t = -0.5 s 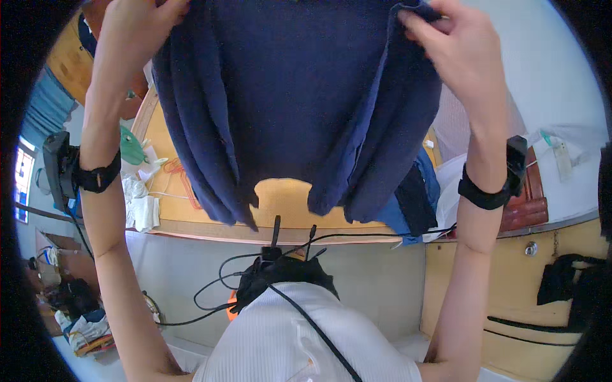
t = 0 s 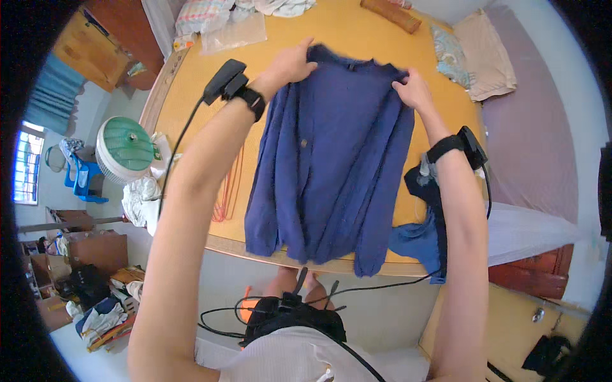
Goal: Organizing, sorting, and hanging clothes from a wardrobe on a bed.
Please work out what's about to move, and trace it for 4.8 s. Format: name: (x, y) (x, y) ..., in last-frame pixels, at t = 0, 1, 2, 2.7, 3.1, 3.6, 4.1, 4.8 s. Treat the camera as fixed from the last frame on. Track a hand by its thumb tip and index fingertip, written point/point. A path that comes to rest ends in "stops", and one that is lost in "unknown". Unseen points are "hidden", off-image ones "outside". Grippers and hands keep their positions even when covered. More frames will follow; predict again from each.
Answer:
left hand: (312, 63)/(305, 51) (224, 169)/(225, 174) (283, 126)/(285, 134) (299, 115)/(292, 111) (306, 115)/(296, 110) (340, 106)/(338, 102) (280, 128)/(276, 137) (285, 124)/(278, 122)
right hand: (396, 90)/(402, 87) (319, 216)/(324, 216) (297, 216)/(301, 215) (292, 207)/(293, 204) (314, 209)/(319, 204) (338, 223)/(343, 221) (310, 220)/(313, 217) (282, 212)/(283, 206)

